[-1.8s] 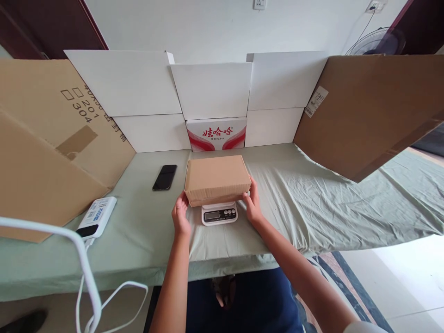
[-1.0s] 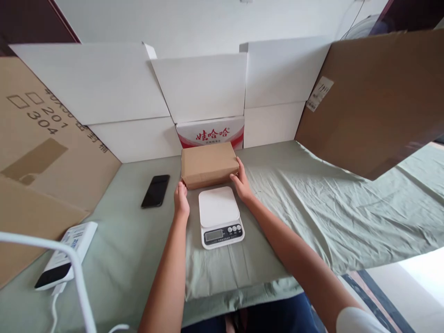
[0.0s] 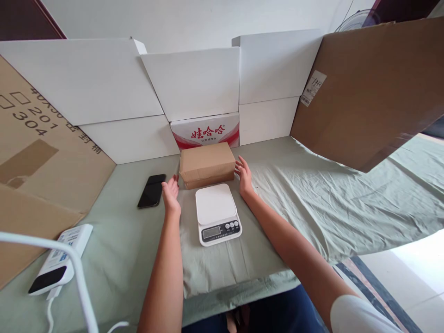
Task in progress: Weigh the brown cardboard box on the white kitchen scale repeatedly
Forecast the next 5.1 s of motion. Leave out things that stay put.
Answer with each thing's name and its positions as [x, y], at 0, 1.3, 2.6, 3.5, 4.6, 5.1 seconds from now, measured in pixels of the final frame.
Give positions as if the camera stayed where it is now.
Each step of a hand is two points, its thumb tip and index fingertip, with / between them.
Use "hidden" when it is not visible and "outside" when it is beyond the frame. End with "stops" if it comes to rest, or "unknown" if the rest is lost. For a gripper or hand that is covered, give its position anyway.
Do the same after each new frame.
small brown cardboard box: [207, 165] [214, 189] [212, 183] [209, 166] [207, 161] [212, 186]
left hand: [159, 182]/[175, 174] [171, 224]/[178, 210] [169, 222]/[174, 206] [170, 182]/[177, 178] [173, 183]/[179, 176] [175, 229]/[179, 209]
right hand: [239, 166]/[238, 157] [245, 206]/[247, 185] [243, 195]/[250, 171] [231, 173]/[238, 156] [232, 175]/[238, 156] [243, 207]/[249, 181]

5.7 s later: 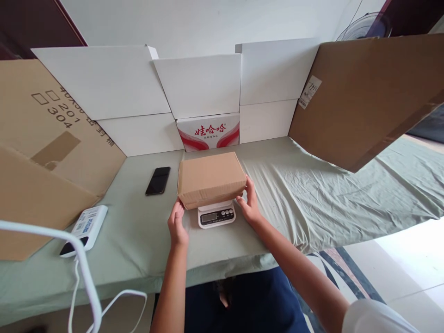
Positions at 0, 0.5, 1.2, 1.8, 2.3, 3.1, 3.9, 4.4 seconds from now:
small brown cardboard box: [211, 179] [212, 180] [208, 169] [205, 160] [207, 161] [207, 161] [203, 154] [210, 176]
left hand: [176, 210]/[179, 197] [172, 211]/[176, 196] [167, 197]/[176, 185] [175, 174]/[183, 171] [177, 173]/[184, 170] [175, 173]/[184, 170] [176, 177]/[180, 169] [175, 213]/[179, 197]
right hand: [238, 196]/[244, 175] [242, 195]/[249, 175] [240, 180]/[244, 162] [227, 167]/[230, 155] [226, 168]/[230, 155] [229, 168]/[233, 156] [225, 170]/[231, 153] [239, 196]/[243, 175]

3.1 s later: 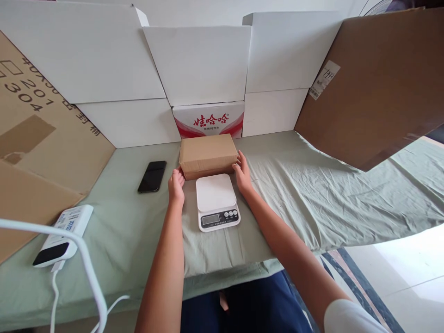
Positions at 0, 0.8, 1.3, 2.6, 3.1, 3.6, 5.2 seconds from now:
small brown cardboard box: [209, 155] [206, 148] [214, 174] [215, 178] [215, 178] [215, 179] [211, 156]
left hand: [173, 168]/[182, 165] [173, 174]/[178, 165] [172, 217]/[177, 197] [177, 217]/[178, 197] [174, 220]/[174, 198] [173, 222]/[175, 199] [171, 172]/[180, 163]
right hand: [234, 164]/[238, 151] [231, 168]/[237, 148] [248, 198]/[252, 173] [250, 195]/[252, 174] [251, 194]/[251, 175] [252, 193]/[251, 175] [233, 166]/[244, 148]

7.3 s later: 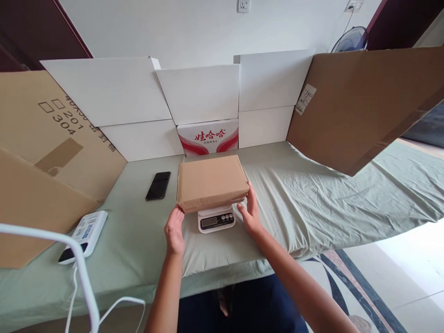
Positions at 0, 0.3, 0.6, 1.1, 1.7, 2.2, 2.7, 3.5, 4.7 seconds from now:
small brown cardboard box: [212, 182] [211, 185] [211, 185] [211, 186] [211, 185] [208, 155] [210, 164] [210, 165] [211, 185]
left hand: [168, 224]/[180, 204] [168, 223]/[180, 204] [167, 221]/[179, 204] [168, 222]/[176, 202] [172, 219]/[181, 203] [174, 178]/[180, 170] [182, 177]/[188, 175] [182, 175]/[184, 168] [175, 216]/[176, 197]
right hand: [238, 203]/[246, 182] [238, 202]/[245, 182] [237, 202]/[244, 182] [240, 201]/[248, 181] [237, 201]/[243, 181] [230, 169]/[240, 151] [227, 173]/[232, 160] unknown

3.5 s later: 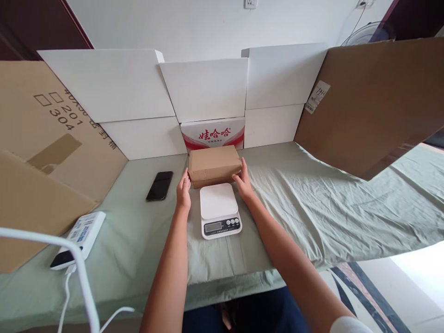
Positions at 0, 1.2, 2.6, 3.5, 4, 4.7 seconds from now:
small brown cardboard box: [214, 166] [216, 188] [218, 188] [214, 166] stops
left hand: [185, 176]/[187, 168] [177, 222]/[178, 200] [177, 221]/[181, 200] [184, 179]/[186, 171] stops

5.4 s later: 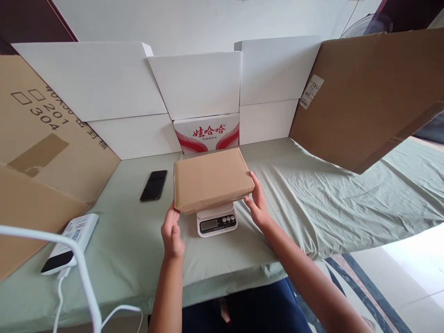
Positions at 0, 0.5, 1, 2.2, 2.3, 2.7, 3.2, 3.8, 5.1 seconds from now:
small brown cardboard box: [212, 179] [210, 184] [210, 185] [207, 157] [204, 147] [206, 163] [208, 163] [208, 160] [211, 185]
left hand: [174, 223]/[178, 201] [173, 220]/[175, 200] [174, 219]/[173, 200] [167, 192]/[170, 174] [170, 180]/[173, 166] [181, 177]/[182, 171] [160, 180]/[172, 167] [166, 178]/[183, 167] [172, 226]/[174, 201]
right hand: [245, 196]/[249, 172] [242, 196]/[245, 175] [241, 195]/[244, 175] [242, 171]/[244, 150] [236, 162]/[238, 143] [230, 167]/[231, 153] [232, 167]/[236, 154] [230, 168]/[235, 152] [242, 197]/[245, 175]

